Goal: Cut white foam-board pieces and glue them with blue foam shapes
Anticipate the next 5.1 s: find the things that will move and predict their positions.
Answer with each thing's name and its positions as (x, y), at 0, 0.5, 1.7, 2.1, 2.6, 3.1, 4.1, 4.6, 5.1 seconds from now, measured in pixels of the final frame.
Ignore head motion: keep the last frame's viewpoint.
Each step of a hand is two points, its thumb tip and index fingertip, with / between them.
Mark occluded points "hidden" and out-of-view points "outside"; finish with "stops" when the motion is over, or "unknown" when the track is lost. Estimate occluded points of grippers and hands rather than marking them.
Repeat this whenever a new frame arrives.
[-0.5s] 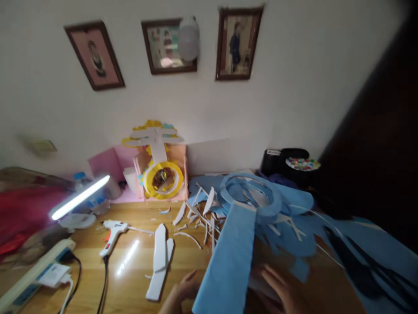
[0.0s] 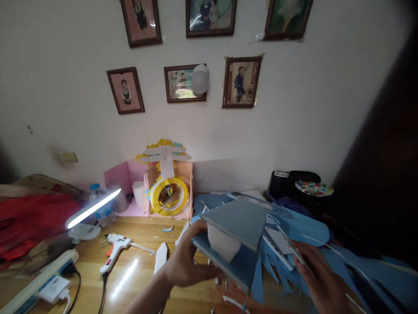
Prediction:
blue foam ring with long handle: (238, 227) (248, 153) (220, 228) (219, 232) (217, 232) (219, 233) (258, 220) (294, 207) (246, 245)
pointed white foam-board strip: (292, 247) (333, 206) (249, 165) (247, 173) (245, 174) (246, 174) (303, 174) (393, 225) hidden
left hand: (224, 278)/(217, 228) (240, 106)/(233, 105) (227, 164)/(228, 166) (226, 167)/(228, 168) stops
right hand: (298, 259)/(288, 243) (340, 222)/(327, 202) (245, 170)/(242, 162) (243, 177)/(240, 168) (254, 173)/(254, 179) (255, 173)/(254, 177) (318, 181)/(315, 182) (413, 244)/outside unknown

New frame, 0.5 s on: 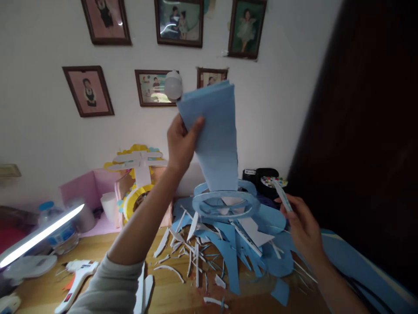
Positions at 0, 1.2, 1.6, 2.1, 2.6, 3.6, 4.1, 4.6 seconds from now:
blue foam ring with long handle: (219, 157) (200, 231) (199, 236) (197, 235) (199, 237) (231, 217) (257, 202) (223, 243)
pointed white foam-board strip: (283, 197) (222, 168) (221, 175) (220, 176) (221, 176) (264, 172) (322, 206) hidden
left hand: (204, 117)/(199, 115) (202, 168)/(203, 169) (202, 171)/(204, 172) stops
right hand: (288, 210)/(279, 195) (219, 172)/(216, 165) (217, 179)/(214, 171) (227, 175)/(227, 180) (228, 174)/(227, 178) (275, 177)/(273, 178) (333, 219)/(338, 221) unknown

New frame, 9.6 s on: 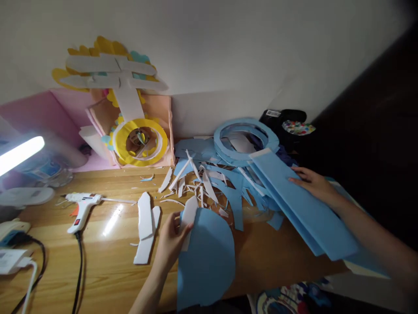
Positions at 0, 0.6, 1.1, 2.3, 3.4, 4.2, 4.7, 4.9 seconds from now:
pointed white foam-board strip: (189, 218) (205, 221) (215, 225) (203, 231) (198, 234) (198, 228) (191, 224) (184, 222)
rounded blue foam sheet: (208, 257) (212, 264) (214, 249) (215, 267) (208, 258) (208, 258) (210, 248) (249, 216)
left hand: (194, 222)/(186, 216) (205, 223)/(203, 225) (198, 240)/(199, 230) (204, 246)/(198, 228) (192, 247)/(190, 235) (188, 244)/(185, 230) (181, 240)/(177, 229) (178, 239)/(172, 230)
right hand: (291, 177)/(291, 171) (208, 212)/(211, 213) (220, 208)/(217, 203) (202, 221)/(203, 206) (208, 231)/(197, 220) (212, 224)/(206, 209) (222, 213)/(226, 211) (263, 200)/(265, 197)

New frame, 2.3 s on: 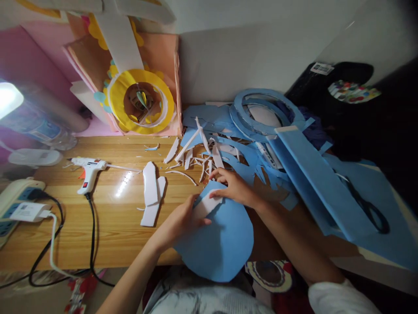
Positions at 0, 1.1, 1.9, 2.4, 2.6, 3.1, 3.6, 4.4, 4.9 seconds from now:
pointed white foam-board strip: (208, 203) (202, 205) (202, 199) (195, 196) (188, 193) (186, 221) (174, 223) (186, 190) (187, 190)
rounded blue foam sheet: (217, 237) (211, 228) (211, 228) (213, 219) (260, 194) (261, 185) stops
bunch of white foam scraps: (199, 163) (199, 163) (199, 163) (199, 163) (199, 163) (199, 163) (200, 158) (200, 145) (200, 145)
left hand: (207, 218)/(202, 200) (195, 217)/(193, 206) (191, 214)/(189, 201) (184, 210)/(181, 200) (182, 209)/(176, 201) (184, 239)/(175, 229) (175, 240)/(165, 233) (186, 209)/(177, 198) (102, 193)/(90, 192)
right hand: (208, 195)/(210, 180) (212, 204)/(202, 193) (218, 198)/(212, 183) (230, 189)/(235, 187) (282, 179)/(283, 176) (255, 165)/(249, 158) (199, 182)/(192, 176) (221, 188)/(214, 189) (211, 171)/(204, 166)

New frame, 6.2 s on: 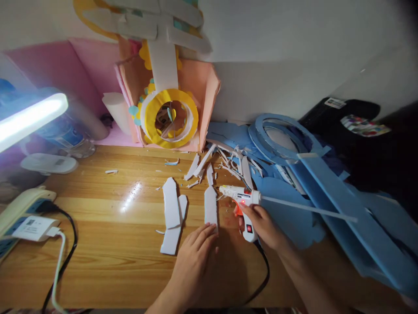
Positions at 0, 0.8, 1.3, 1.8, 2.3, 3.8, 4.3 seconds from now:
white hot glue gun: (245, 201) (241, 195) (239, 196) (239, 198) (239, 197) (237, 205) (245, 201)
left hand: (213, 247)/(222, 236) (211, 245)/(220, 235) (212, 246)/(220, 237) (212, 246)/(220, 239) (213, 246)/(219, 241) (216, 252)/(223, 253) (216, 252)/(223, 254)
right hand: (238, 202)/(237, 216) (235, 198)/(240, 211) (232, 200)/(239, 215) (232, 202)/(233, 214) (232, 202)/(237, 217) (230, 212)/(235, 227) (236, 207)/(239, 219)

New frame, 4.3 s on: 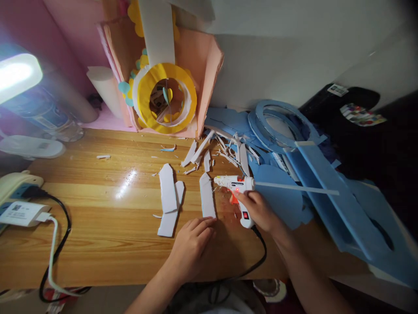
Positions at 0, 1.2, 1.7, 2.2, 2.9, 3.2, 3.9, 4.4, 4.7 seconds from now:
white hot glue gun: (240, 188) (244, 200) (237, 200) (242, 203) (244, 206) (248, 211) (247, 209) (239, 215) (240, 215)
left hand: (212, 234)/(218, 235) (212, 235)/(218, 235) (211, 236)/(216, 238) (211, 237)/(218, 238) (209, 238)/(216, 241) (210, 238)/(217, 240) (210, 240)/(216, 242) (207, 243)/(214, 245) (207, 243)/(213, 244)
right hand: (232, 192)/(235, 204) (236, 205)/(236, 215) (232, 206)/(236, 218) (236, 209)/(230, 210) (238, 212)/(239, 221) (241, 218)/(237, 221) (241, 216)/(238, 220) (233, 224)/(224, 217) (235, 224)/(228, 222)

